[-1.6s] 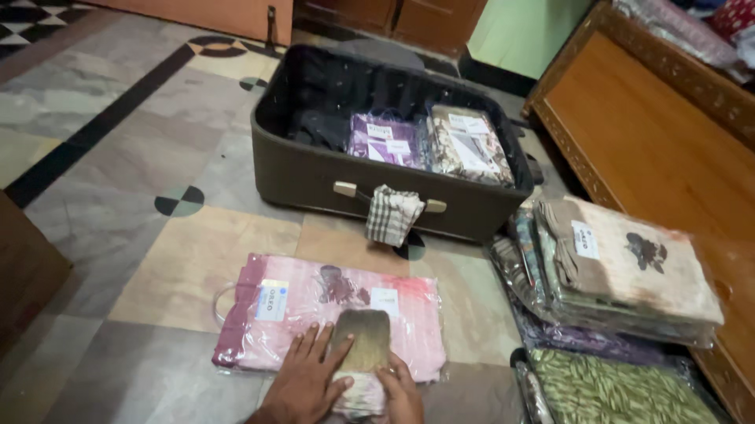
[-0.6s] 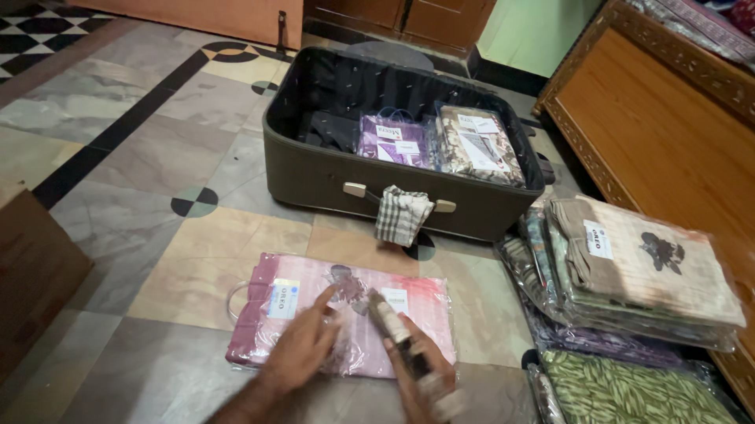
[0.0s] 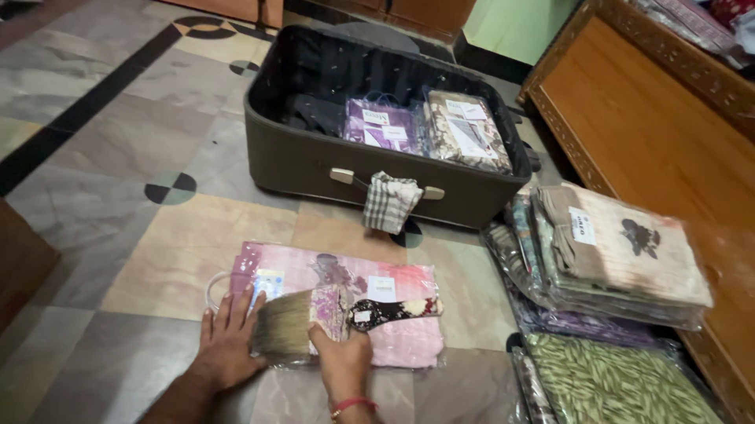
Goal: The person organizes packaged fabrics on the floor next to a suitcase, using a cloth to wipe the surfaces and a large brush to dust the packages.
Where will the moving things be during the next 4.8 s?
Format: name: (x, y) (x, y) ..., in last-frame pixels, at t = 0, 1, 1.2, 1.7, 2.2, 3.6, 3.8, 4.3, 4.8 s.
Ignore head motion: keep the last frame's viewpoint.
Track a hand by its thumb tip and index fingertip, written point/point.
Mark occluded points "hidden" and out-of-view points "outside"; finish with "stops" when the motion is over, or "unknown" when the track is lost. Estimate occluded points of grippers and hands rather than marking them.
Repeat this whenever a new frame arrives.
large paint brush with dark handle: (334, 316) (356, 340) (445, 351) (469, 335) (380, 292) (442, 260) (461, 243) (296, 232) (288, 248)
left hand: (267, 364)/(260, 293) (277, 362)/(260, 292) (281, 359)/(261, 292) (319, 360)/(311, 300) (323, 366)/(307, 316) (323, 373)/(312, 307) stops
right hand: (313, 326)/(328, 328) (347, 352)/(367, 361) (427, 361)/(443, 377) (446, 345)/(461, 345) (364, 309)/(381, 323) (434, 276)/(439, 257) (454, 261)/(465, 253) (285, 254)/(300, 240) (287, 262)/(297, 247)

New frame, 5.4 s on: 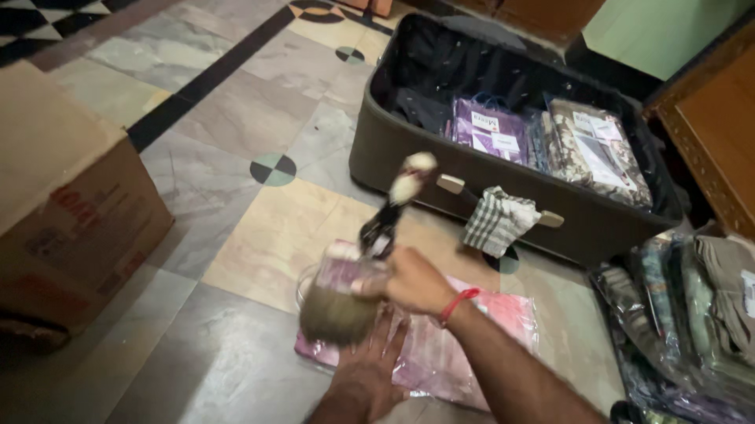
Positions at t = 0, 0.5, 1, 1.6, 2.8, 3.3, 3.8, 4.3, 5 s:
large paint brush with dark handle: (360, 261) (382, 213) (360, 260) (378, 268) (378, 256) (447, 340) (351, 304) (348, 310) (328, 287)
left hand: (409, 399)/(403, 321) (412, 400)/(404, 324) (407, 399)/(401, 323) (412, 397)/(407, 331) (408, 399)/(399, 337) (381, 363)/(388, 316) (380, 362)/(367, 315) (349, 326)/(332, 323) (338, 312)/(317, 304)
right hand: (364, 279)/(374, 266) (388, 232)/(396, 215) (362, 272)/(373, 257) (395, 283)/(397, 255) (369, 275)/(368, 285) (435, 346)/(447, 350) (366, 349)/(372, 303) (393, 383)/(422, 304) (397, 402)/(418, 306)

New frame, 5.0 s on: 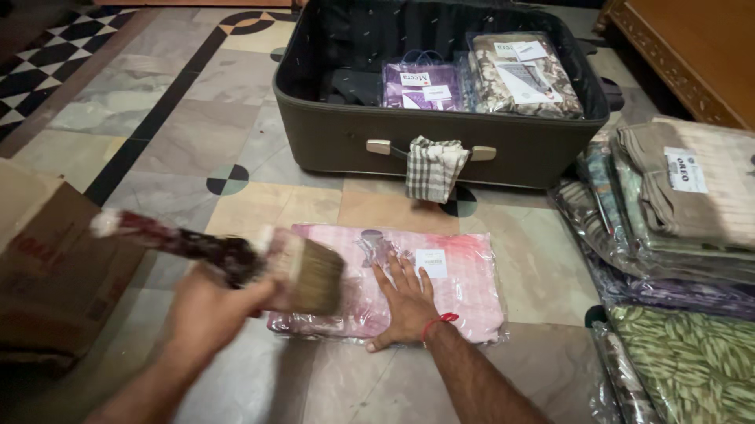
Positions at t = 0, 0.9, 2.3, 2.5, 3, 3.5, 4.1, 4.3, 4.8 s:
large paint brush with dark handle: (260, 264) (298, 277) (278, 205) (297, 223) (250, 192) (236, 209) (345, 257) (360, 271) (357, 311)
left hand: (271, 283)/(257, 281) (298, 290)/(283, 282) (291, 219)/(280, 221) (304, 234)/(289, 230) (265, 204)/(256, 206) (246, 221)/(223, 212) (322, 280)/(323, 261) (294, 296)/(305, 268) (299, 333)/(306, 266)
right hand: (372, 354)/(377, 264) (370, 354)/(378, 263) (372, 355)/(378, 264) (372, 356)/(379, 264) (371, 356)/(377, 263) (373, 355)/(379, 264) (321, 276)/(336, 248) (338, 279)/(353, 278) (337, 323)/(359, 310)

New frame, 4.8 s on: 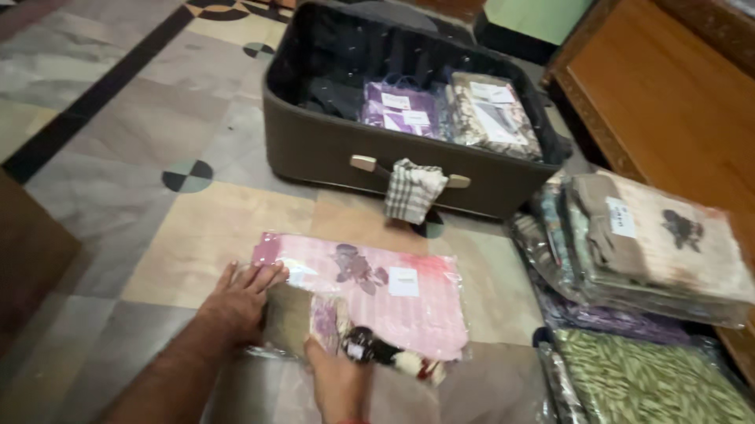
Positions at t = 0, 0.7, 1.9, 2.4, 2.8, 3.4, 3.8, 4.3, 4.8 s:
large paint brush with dark handle: (333, 331) (500, 360) (413, 299) (488, 303) (444, 247) (465, 269) (405, 254) (278, 215) (436, 259)
left hand: (267, 352)/(277, 282) (277, 311)/(300, 273) (278, 316)/(306, 273) (269, 338)/(303, 275) (283, 309)/(305, 274) (271, 337)/(307, 274) (288, 303)/(306, 276) (287, 304)/(305, 273) (282, 307)/(306, 274)
right hand: (312, 343)/(334, 330) (460, 374)/(468, 370) (393, 311)/(397, 326) (471, 317)/(488, 324) (427, 270)/(441, 273) (462, 283)/(471, 273) (414, 270)/(421, 256) (273, 241)/(287, 225) (437, 280)/(443, 265)

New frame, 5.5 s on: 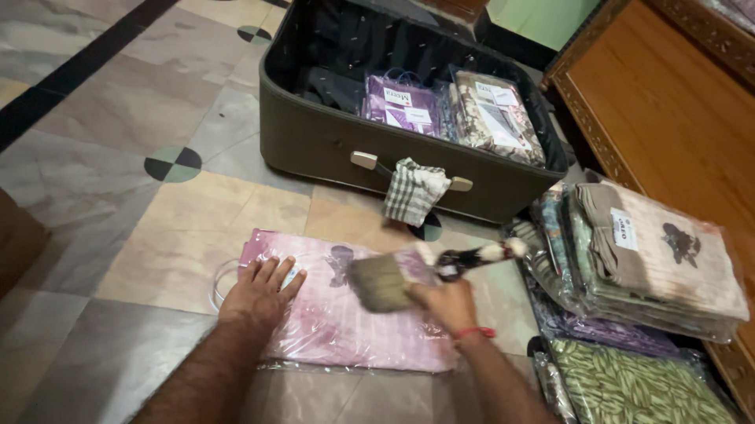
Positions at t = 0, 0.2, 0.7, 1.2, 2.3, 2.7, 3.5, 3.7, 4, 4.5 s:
large paint brush with dark handle: (419, 271) (485, 276) (381, 247) (498, 271) (378, 351) (488, 355) (519, 346) (491, 317) (421, 300) (430, 241)
left hand: (276, 303)/(302, 270) (280, 301)/(304, 269) (270, 314)/(303, 266) (260, 337)/(302, 265) unknown
right hand: (410, 287)/(427, 296) (473, 292)/(488, 298) (378, 264)/(391, 268) (472, 290)/(475, 298) (363, 361)/(382, 356) (470, 373)/(482, 375) (492, 347)/(503, 365) (462, 324)/(471, 347) (408, 311)/(423, 327) (411, 259)/(417, 274)

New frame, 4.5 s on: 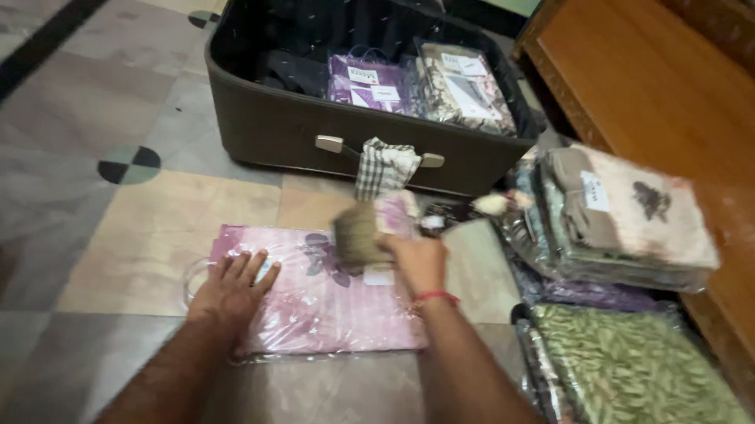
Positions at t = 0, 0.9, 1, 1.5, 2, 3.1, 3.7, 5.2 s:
large paint brush with dark handle: (403, 221) (481, 277) (469, 276) (505, 273) (558, 258) (579, 258) (528, 266) (491, 308)
pink fabric in plastic package: (321, 291) (321, 291) (321, 291) (321, 295) (332, 292) (343, 267) (344, 273) (344, 273)
left hand: (232, 353)/(276, 261) (245, 331)/(279, 256) (266, 304)/(279, 261) (332, 242)/(330, 230) (346, 249)/(341, 231) (359, 325)/(355, 313) (324, 320)/(310, 264) (290, 344)/(294, 264)
right hand: (385, 242)/(394, 256) (464, 280)/(470, 285) (451, 285)/(465, 290) (478, 274)/(480, 272) (527, 256)/(533, 247) (545, 253)/(552, 245) (496, 268)/(493, 267) (471, 325)/(490, 335)

